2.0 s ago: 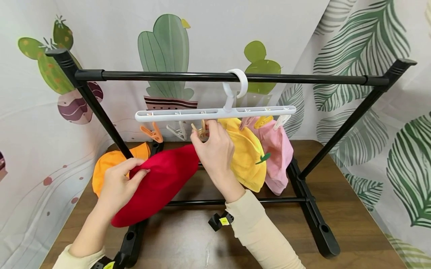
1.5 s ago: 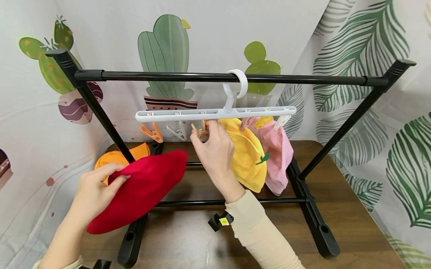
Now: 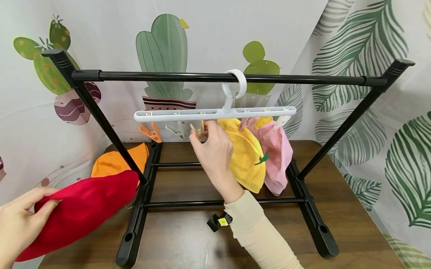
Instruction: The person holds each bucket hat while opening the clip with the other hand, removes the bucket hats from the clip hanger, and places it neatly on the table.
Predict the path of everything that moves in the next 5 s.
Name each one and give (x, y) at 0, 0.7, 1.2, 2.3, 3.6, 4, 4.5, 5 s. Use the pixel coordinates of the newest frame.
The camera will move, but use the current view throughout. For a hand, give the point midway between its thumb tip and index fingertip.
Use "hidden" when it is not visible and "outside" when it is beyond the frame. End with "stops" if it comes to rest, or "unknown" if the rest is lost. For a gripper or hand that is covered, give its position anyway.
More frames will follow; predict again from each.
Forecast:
red bucket hat: (79, 209) (90, 204) (92, 212) (112, 210) (103, 210) (98, 209) (98, 209) (94, 216)
left hand: (58, 193) (68, 193) (83, 211) (106, 237) (118, 227) (120, 222) (121, 223) (123, 228)

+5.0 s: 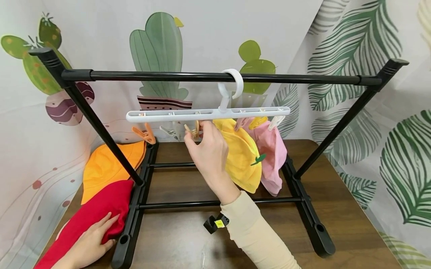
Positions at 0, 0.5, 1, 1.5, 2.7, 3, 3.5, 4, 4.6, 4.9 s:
white clip hanger: (209, 114) (206, 115) (203, 115) (201, 116) stops
left hand: (118, 231) (117, 232) (115, 222) (123, 210) (145, 190) (151, 185) (163, 178) (175, 174) (191, 165) (200, 161)
right hand: (195, 130) (195, 130) (193, 130) (193, 130) (216, 133) (227, 138) (246, 147) (252, 159) (251, 170) (251, 175)

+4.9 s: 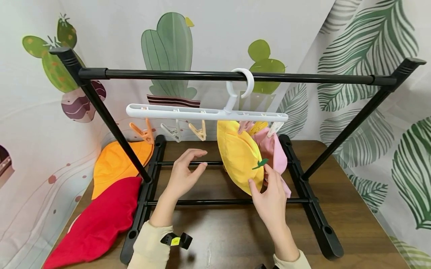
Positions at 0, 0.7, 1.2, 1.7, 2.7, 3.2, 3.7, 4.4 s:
yellow bucket hat with green sprout: (240, 157) (241, 157) (245, 159) (251, 162) (253, 165) (249, 164) (248, 165) (254, 171)
left hand: (208, 159) (228, 147) (234, 136) (243, 127) (247, 128) (247, 127) (247, 127) (249, 124)
right hand: (259, 174) (259, 178) (266, 181) (274, 180) (278, 180) (272, 177) (273, 177) (275, 174)

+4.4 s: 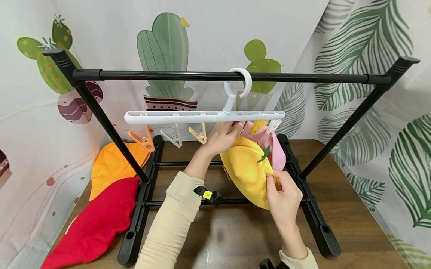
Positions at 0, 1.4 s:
yellow bucket hat with green sprout: (250, 170) (271, 174)
right hand: (271, 173) (306, 180)

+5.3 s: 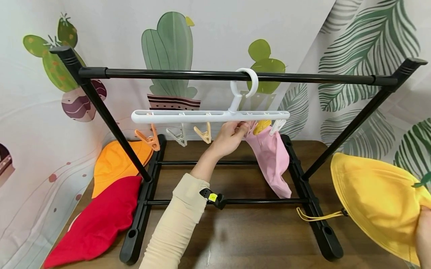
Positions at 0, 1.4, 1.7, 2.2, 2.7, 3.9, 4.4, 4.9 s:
yellow bucket hat with green sprout: hidden (346, 173) (339, 167) (330, 163) (324, 163) (325, 172) stops

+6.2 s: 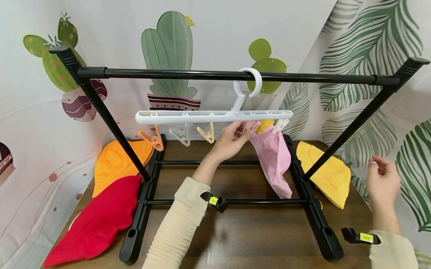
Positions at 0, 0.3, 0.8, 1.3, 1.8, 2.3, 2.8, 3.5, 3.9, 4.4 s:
left hand: (253, 129) (251, 131) (249, 139) (251, 145) (254, 149) (261, 148) (272, 146) (273, 139) (272, 133) (278, 130)
right hand: (377, 158) (374, 155) (363, 154) (343, 157) (308, 167) (291, 172) (281, 179) (288, 187) (290, 190) (291, 191)

